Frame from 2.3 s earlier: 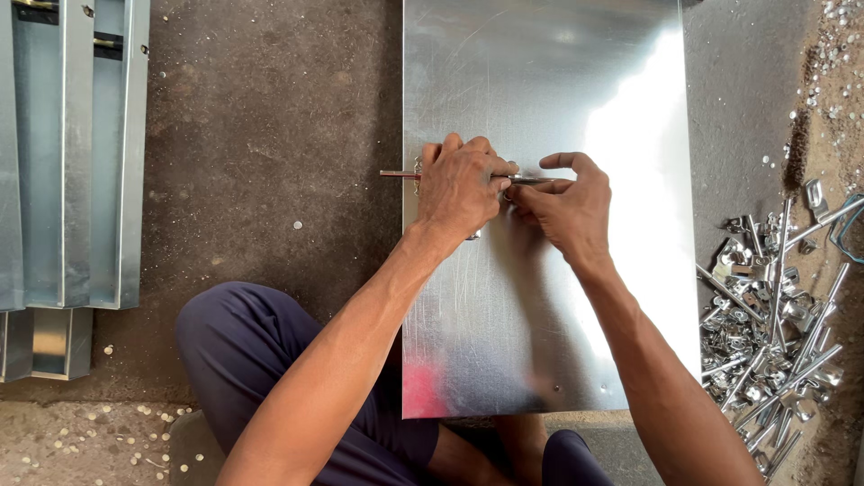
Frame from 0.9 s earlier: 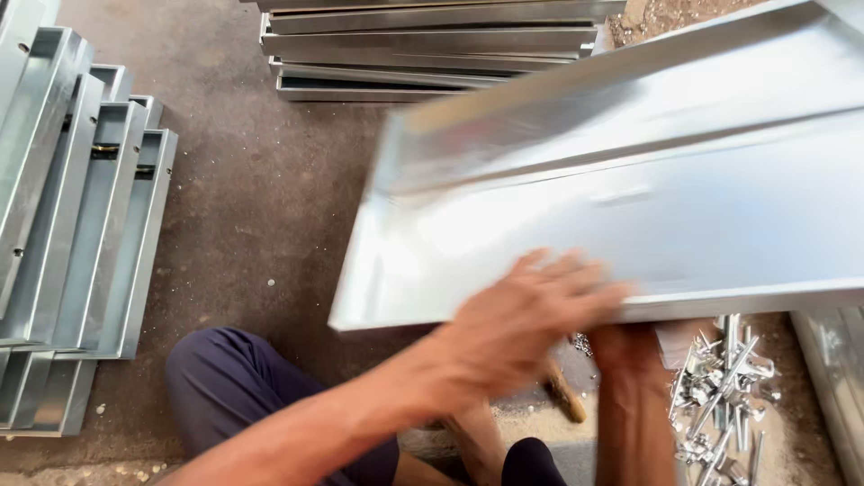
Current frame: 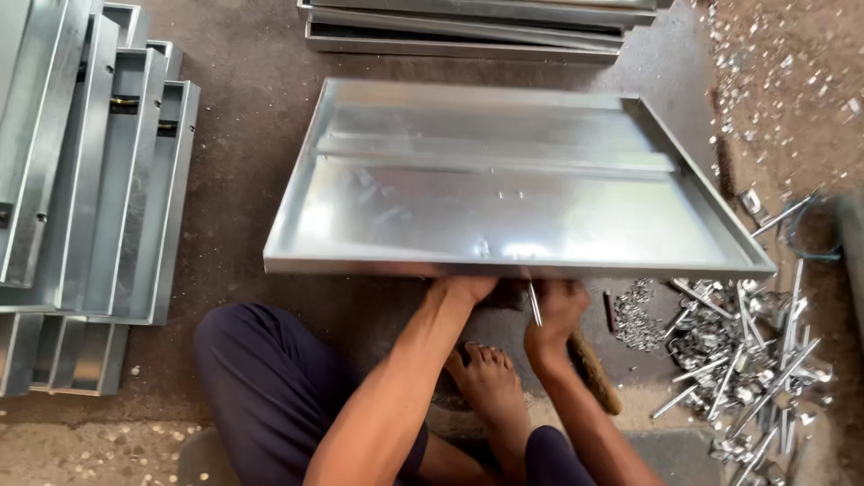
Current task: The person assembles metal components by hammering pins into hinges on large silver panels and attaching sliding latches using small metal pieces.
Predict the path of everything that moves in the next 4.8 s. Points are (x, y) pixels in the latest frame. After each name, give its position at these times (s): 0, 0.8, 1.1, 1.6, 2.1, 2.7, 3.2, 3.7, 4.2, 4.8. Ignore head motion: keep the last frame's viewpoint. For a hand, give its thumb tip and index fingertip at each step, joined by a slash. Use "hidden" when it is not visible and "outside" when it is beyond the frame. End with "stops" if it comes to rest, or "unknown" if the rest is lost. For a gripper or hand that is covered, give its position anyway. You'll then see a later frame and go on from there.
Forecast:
silver sheet-metal panel: (499, 182) (470, 186) (459, 188) (466, 186) (466, 189) (459, 190) (491, 205) (504, 191) (503, 195) (509, 181)
wooden-handled hammer: (589, 367) (589, 367) (593, 385) (542, 286) (553, 267) (582, 269) (608, 271) (625, 256) (608, 263) (550, 262)
sliding latch rod with hasp: (533, 300) (480, 313) (473, 335) (465, 325) (465, 326) (460, 326) (512, 333) (523, 320) (515, 320) (524, 316)
left hand: (470, 216)/(485, 210) (439, 226)/(453, 224) (432, 253)/(446, 250) (431, 250)/(447, 248) (430, 247)/(446, 246) (433, 246)/(450, 245) (463, 259)/(482, 260) (479, 262)/(497, 261) (511, 334)/(517, 325) (472, 292)/(519, 256)
right hand: (508, 295)/(526, 267) (538, 320)/(572, 297) (603, 408)/(608, 404) (544, 326)/(539, 333) (538, 304)/(534, 338) (580, 310)/(562, 320) (572, 318)/(602, 310) (588, 302)/(609, 298) (575, 309)/(598, 306) (572, 303)/(566, 336)

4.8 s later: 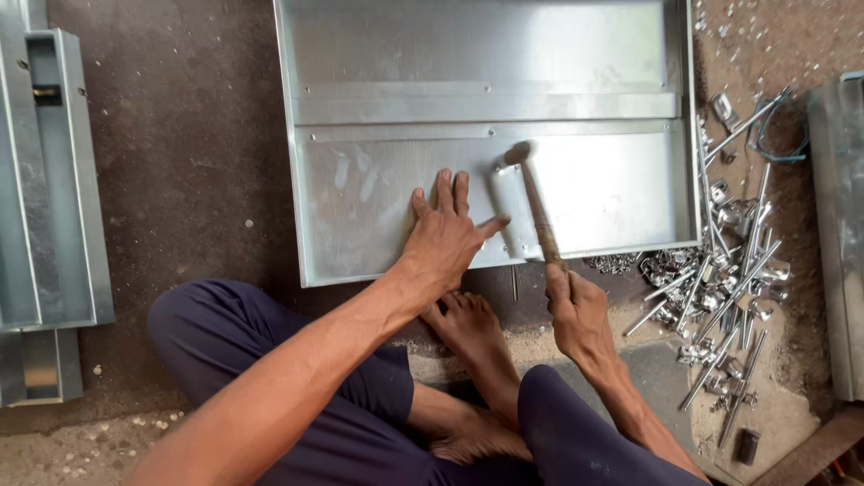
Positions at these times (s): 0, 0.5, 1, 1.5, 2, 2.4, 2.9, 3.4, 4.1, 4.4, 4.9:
silver sheet-metal panel: (489, 124) (499, 150) (511, 144) (679, 187) outside outside outside outside hidden hidden hidden
wooden-handled hammer: (540, 219) (633, 268) (564, 361) (572, 290) stops
sliding latch rod with hasp: (514, 283) (514, 283) (514, 283) (703, 256) outside outside hidden hidden hidden hidden hidden
left hand: (454, 262)/(504, 216) (442, 268)/(507, 227) (454, 258)/(496, 230) (581, 224)/(586, 210) outside outside (825, 210)/(855, 201) (732, 180)/(739, 173) outside outside outside
right hand: (567, 271)/(561, 304) (581, 311)/(570, 321) (583, 396)/(590, 392) (749, 300)/outside outside (563, 303)/(588, 280) outside outside outside outside outside

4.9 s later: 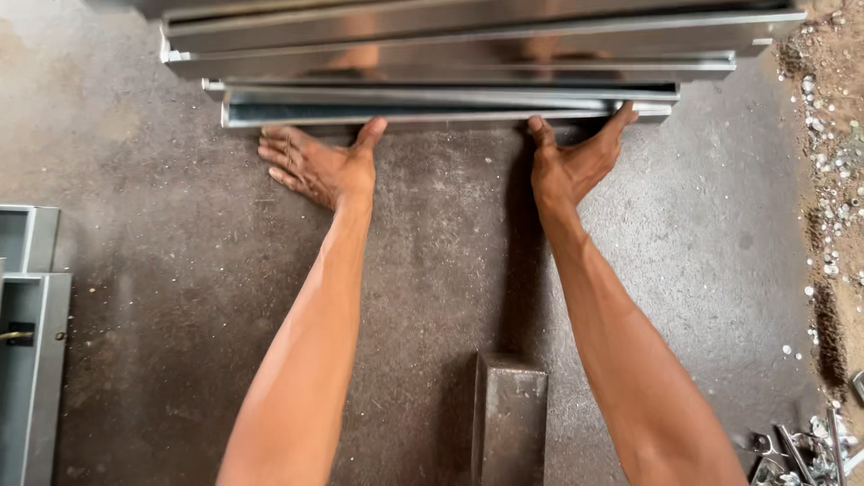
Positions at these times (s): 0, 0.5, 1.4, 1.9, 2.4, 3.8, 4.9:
silver sheet-metal panel: hidden hidden hidden hidden outside outside (501, 401)
rectangular steel block: (512, 421) (528, 420) (515, 470) (550, 412) (531, 430) (494, 476) hidden
stack of silver panels: (452, 57) (498, 8) stops
left hand: (389, 121)/(262, 132) (395, 226)/(355, 185) outside/(494, 414) (484, 421)/(511, 368) (476, 436)/(497, 387) outside (366, 483)/(354, 436)
right hand: (532, 115)/(634, 103) (479, 435)/(583, 372) (526, 469)/(507, 397) unknown

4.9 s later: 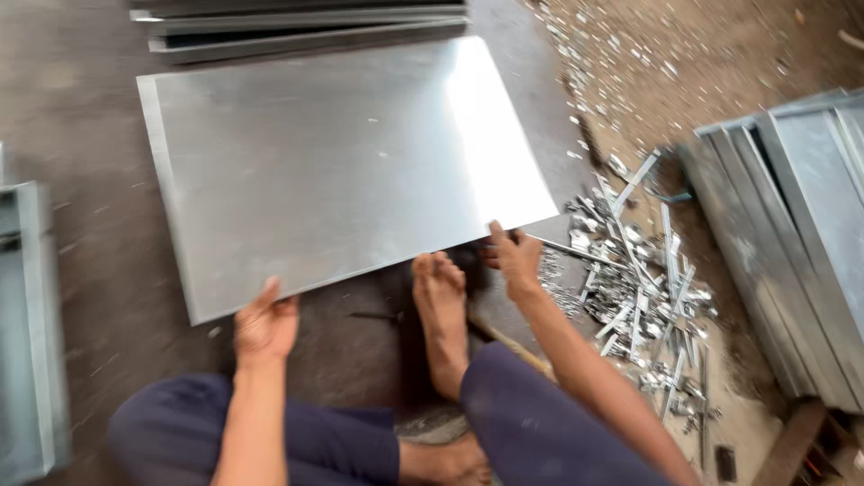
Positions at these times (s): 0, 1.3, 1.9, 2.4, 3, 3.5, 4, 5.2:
wooden-handled hammer: (513, 347) (541, 325) (594, 328) (510, 311) stops
small metal guide bracket: hidden (515, 271) (526, 280) (532, 288) (539, 297) (472, 261) (383, 215) (371, 182)
left hand: (275, 286)/(258, 264) (509, 280)/(523, 260) (515, 276)/(526, 268) (543, 279)/(536, 271) (544, 267)/(550, 288) (440, 241)/(430, 225) (450, 235)/(439, 213) (374, 192)/(385, 197)
right hand: (492, 224)/(493, 236) (545, 358)/(556, 335) (576, 370)/(581, 352) (621, 308)/(627, 298) (628, 302)/(630, 300) (610, 229)/(621, 218) (594, 208)/(589, 209) (476, 203)/(468, 213)

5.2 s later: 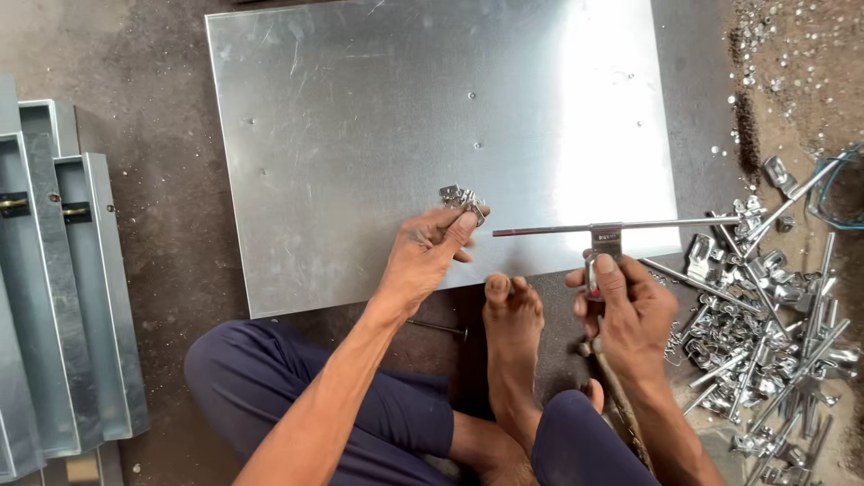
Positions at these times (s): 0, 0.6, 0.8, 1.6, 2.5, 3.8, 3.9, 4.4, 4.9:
sliding latch rod with hasp: (607, 227) (605, 228) (605, 230) (483, 308) (493, 206) (457, 253) (459, 256) (472, 255) (465, 257)
small metal guide bracket: (474, 212) (489, 230) (487, 225) (488, 332) (461, 209) (458, 273) (457, 275) (474, 274) (464, 278)
small metal guide bracket: (452, 196) (452, 196) (452, 196) (481, 193) (529, 188) hidden hidden (464, 191) (459, 193)
short red pencil: hidden hidden hidden hidden hidden hidden hidden (632, 324) (569, 303)
left hand: (474, 221)/(485, 215) (486, 228)/(493, 250) (488, 226)/(493, 247) (477, 202)/(485, 189) (484, 267)/(483, 241) (458, 233)/(443, 219) (462, 220)/(445, 202) (474, 267)/(451, 168) (467, 276)/(459, 173)
right hand: (604, 261)/(586, 263) (607, 260)/(583, 271) (606, 264)/(583, 274) (515, 307)/(527, 336) (516, 243)/(494, 232) (495, 277)/(475, 243) (492, 281)/(476, 246) (647, 340)/(654, 332) (594, 292)/(598, 283)

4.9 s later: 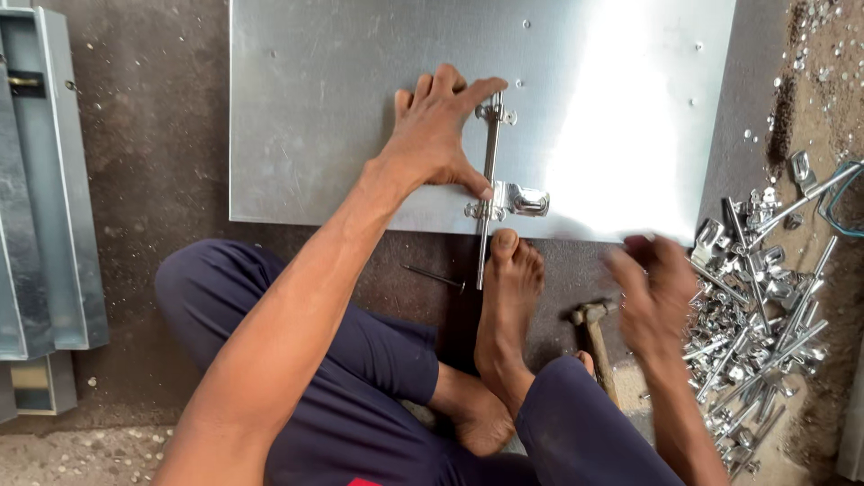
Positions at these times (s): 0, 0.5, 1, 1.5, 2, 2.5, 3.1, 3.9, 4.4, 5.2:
sliding latch rod with hasp: (487, 189) (488, 187) (486, 187) (483, 190) (485, 188) (483, 187) (492, 177) (489, 191) (491, 187) (411, 279)
small metal guide bracket: (495, 113) (492, 116) (490, 115) (489, 117) (488, 116) (487, 117) (498, 100) (496, 112) (497, 108) (451, 276)
short red pencil: (585, 259) (514, 215) (493, 214) (533, 127) (514, 113) (497, 111) (569, 206) (549, 224) (553, 204) (552, 251)
left hand: (486, 211)/(503, 88) (481, 205)/(498, 91) (482, 203)/(499, 91) (481, 202)/(496, 94) (484, 200)/(495, 91) (483, 198)/(493, 89) (496, 190)/(500, 73) (523, 221)/(524, 194) (520, 215)/(523, 192) (419, 279)/(456, 259)
right hand: (618, 253)/(624, 244) (514, 225)/(519, 206) (493, 225)/(495, 206) (534, 131)/(535, 127) (515, 114)/(519, 109) (491, 118)/(492, 103) (577, 200)/(560, 207) (542, 228)/(547, 213) (545, 207)/(551, 195) (565, 240)/(571, 235)

